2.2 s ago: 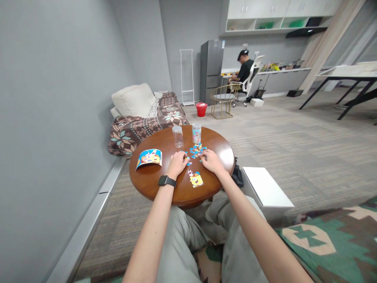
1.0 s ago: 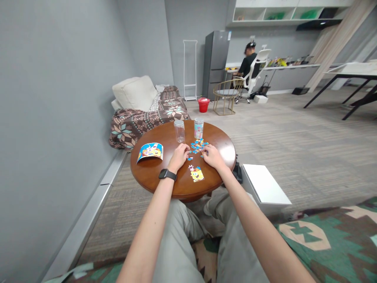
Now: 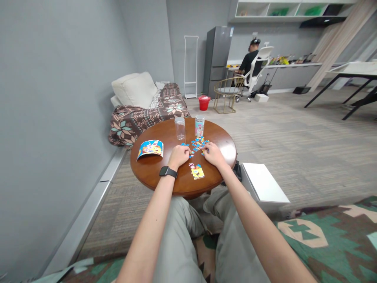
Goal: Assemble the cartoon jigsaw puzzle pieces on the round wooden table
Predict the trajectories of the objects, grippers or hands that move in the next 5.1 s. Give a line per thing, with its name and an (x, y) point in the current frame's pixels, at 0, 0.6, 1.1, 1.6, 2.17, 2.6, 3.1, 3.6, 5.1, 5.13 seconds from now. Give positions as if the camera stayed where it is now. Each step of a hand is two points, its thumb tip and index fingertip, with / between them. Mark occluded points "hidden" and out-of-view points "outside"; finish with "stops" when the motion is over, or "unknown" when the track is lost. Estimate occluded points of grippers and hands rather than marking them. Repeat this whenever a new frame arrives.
left hand: (185, 152)/(191, 155) (186, 154)/(192, 159) (184, 151)/(190, 154) (186, 153)/(192, 154) (190, 153)/(193, 153) (193, 153)/(193, 152) (189, 153)/(194, 151) (192, 157)/(198, 151) (191, 153)/(194, 150) (191, 153)/(194, 150)

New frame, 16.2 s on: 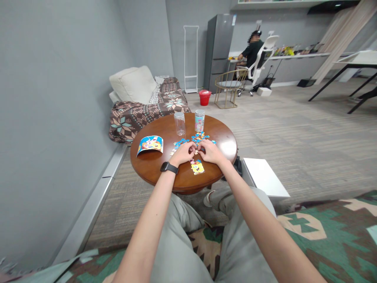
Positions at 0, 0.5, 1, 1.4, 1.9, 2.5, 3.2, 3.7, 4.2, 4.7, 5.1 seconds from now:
left hand: (192, 153)/(197, 151) (195, 153)/(197, 150) (193, 151)/(196, 149) (193, 152)/(196, 150) (192, 153)/(196, 151) (186, 146)/(190, 144) (184, 143)/(178, 138) (174, 156)/(174, 149) (185, 154)/(183, 143) (184, 153)/(185, 147) (183, 152)/(184, 149)
right hand: (200, 152)/(199, 152) (199, 151)/(196, 151) (198, 148)/(198, 152) (200, 151)/(198, 152) (200, 151)/(199, 153) (214, 143)/(214, 140) (201, 145)/(199, 141) (203, 145)/(201, 145) (204, 146)/(200, 144) (199, 147)/(196, 145) (201, 147)/(198, 147)

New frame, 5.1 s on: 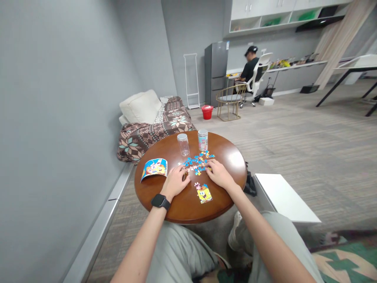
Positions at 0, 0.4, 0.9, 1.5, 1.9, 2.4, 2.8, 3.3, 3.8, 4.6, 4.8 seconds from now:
left hand: (188, 175)/(190, 171) (188, 177)/(190, 172) (187, 181)/(191, 174) (183, 178)/(186, 174) (183, 177)/(184, 177) (183, 177)/(187, 175) (183, 177)/(185, 175) (181, 176)/(184, 176) (183, 177)/(185, 176) (184, 177)/(187, 175) (184, 177)/(188, 175)
right hand: (207, 168)/(204, 168) (208, 169)/(204, 168) (208, 170)/(201, 170) (207, 169)/(205, 169) (217, 169)/(209, 164) (217, 171)/(208, 166) (214, 172)/(204, 169) (210, 172)/(204, 171) stops

